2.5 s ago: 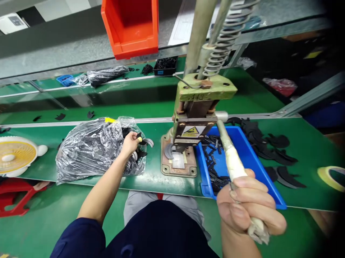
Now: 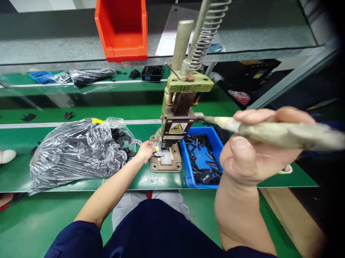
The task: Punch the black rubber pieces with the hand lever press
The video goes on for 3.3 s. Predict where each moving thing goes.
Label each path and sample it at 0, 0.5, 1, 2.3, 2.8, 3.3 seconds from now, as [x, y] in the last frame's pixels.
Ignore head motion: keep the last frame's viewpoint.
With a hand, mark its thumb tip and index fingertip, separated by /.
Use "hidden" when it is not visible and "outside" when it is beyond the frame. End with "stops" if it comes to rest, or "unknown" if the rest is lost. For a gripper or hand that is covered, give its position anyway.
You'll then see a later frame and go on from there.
tape-wrapped press lever: [259, 131] [250, 125] stops
curved black rubber piece: [158, 153] [150, 157] [153, 172] hidden [96, 112] [94, 112]
curved black rubber piece: [158, 150] [152, 155] [155, 170] hidden [96, 112] [94, 112]
left hand: [161, 149]/[155, 146] [155, 160]/[150, 153] [155, 171]/[157, 170] unknown
right hand: [238, 138]/[286, 115] [165, 159]/[160, 163] [156, 178]/[154, 182] unknown

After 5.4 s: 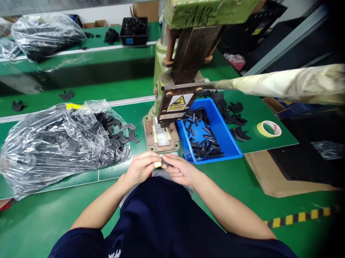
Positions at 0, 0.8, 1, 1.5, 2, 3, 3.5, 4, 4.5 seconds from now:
tape-wrapped press lever: [283, 82] [283, 82] [283, 82] [283, 82] [283, 82] [221, 127] [215, 131] stops
small black plastic strip: [165, 163] [163, 162] [163, 163] [164, 152] [158, 128] hidden hidden hidden hidden
curved black rubber piece: hidden hidden hidden hidden hidden hidden [128, 131] [131, 129] [157, 134]
left hand: [159, 164]/[164, 162] [156, 164]/[161, 161] [155, 162]/[160, 157] [159, 154]/[160, 153] [155, 132]/[157, 132] [152, 135]/[160, 133] [125, 129]/[126, 129] [135, 137]/[131, 135] [160, 131]/[151, 131]
right hand: [162, 157]/[163, 160] [162, 159]/[164, 161] [163, 159]/[160, 158] [166, 151]/[166, 148] [186, 145]/[186, 138] [229, 159]/[226, 161] [214, 157]/[216, 163] stops

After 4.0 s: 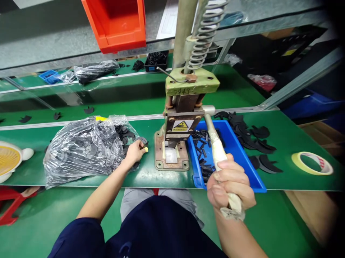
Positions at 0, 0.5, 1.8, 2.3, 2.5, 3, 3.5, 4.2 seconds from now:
curved black rubber piece: [143, 143] [162, 151] stops
left hand: [145, 150]/[142, 148] [169, 148]/[160, 146] [166, 148]/[162, 146] [164, 147]/[163, 143] [163, 147]/[164, 145] [163, 145]/[164, 145] [135, 141]/[135, 141] [140, 140]/[145, 141]

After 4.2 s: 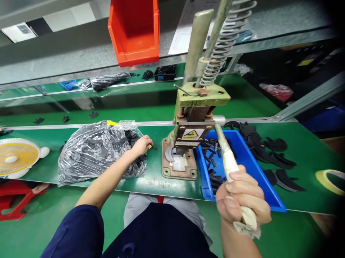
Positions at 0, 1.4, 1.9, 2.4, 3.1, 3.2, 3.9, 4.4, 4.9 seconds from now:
tape-wrapped press lever: [231, 166] hidden [227, 166] [229, 164] [321, 144] stops
curved black rubber piece: [169, 154] [169, 154] [169, 154] [171, 157] [166, 153] [165, 153] [176, 171] [176, 186] [174, 189]
curved black rubber piece: [151, 146] [167, 153] [167, 155] [168, 153] [167, 150] [167, 150] [178, 169] [177, 184] [174, 188]
left hand: [148, 145]/[153, 146] [171, 153]/[173, 149] [173, 155]/[175, 151] [173, 154]/[170, 151] [171, 156]/[165, 152] [169, 159]/[163, 154] [165, 172]/[167, 172] [162, 191]/[172, 192] [159, 190]/[169, 193]

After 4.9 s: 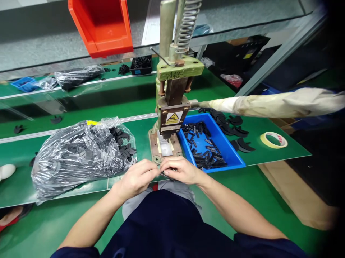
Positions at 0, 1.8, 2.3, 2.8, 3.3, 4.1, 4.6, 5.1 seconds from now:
tape-wrapped press lever: [261, 105] [261, 105] [261, 105] [261, 105] [261, 105] [261, 105] [261, 105] [245, 104]
curved black rubber piece: [166, 173] [85, 116] stops
curved black rubber piece: [166, 173] [85, 116] stops
small black plastic strip: hidden [203, 143] [172, 166] [170, 174] [169, 174] [173, 164] [161, 139] hidden
right hand: [164, 174]/[160, 173] [200, 145]/[204, 147] [172, 168]/[175, 167] [170, 176]/[173, 175] [170, 173]/[170, 172] [178, 161]/[175, 166] [212, 157]/[204, 158] [298, 132]/[275, 97]

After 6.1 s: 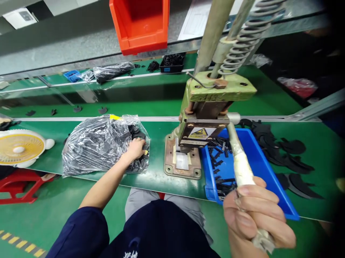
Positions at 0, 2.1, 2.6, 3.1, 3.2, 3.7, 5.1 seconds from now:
curved black rubber piece: [144, 146] [172, 155] [171, 154] [171, 155] [171, 156] [172, 153] [174, 153]
left hand: [144, 151]/[145, 146] [179, 152]/[174, 148] [174, 153]/[174, 146] [175, 153]/[176, 148] [175, 153]/[176, 148] [173, 148]/[170, 146] [148, 144]/[148, 142]

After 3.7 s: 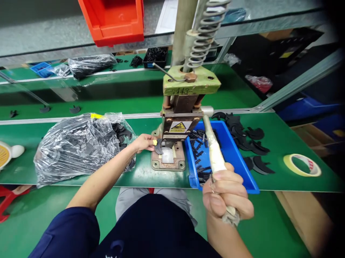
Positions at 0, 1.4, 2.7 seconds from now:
left hand: [158, 144]/[156, 142] [134, 142]/[134, 140] unknown

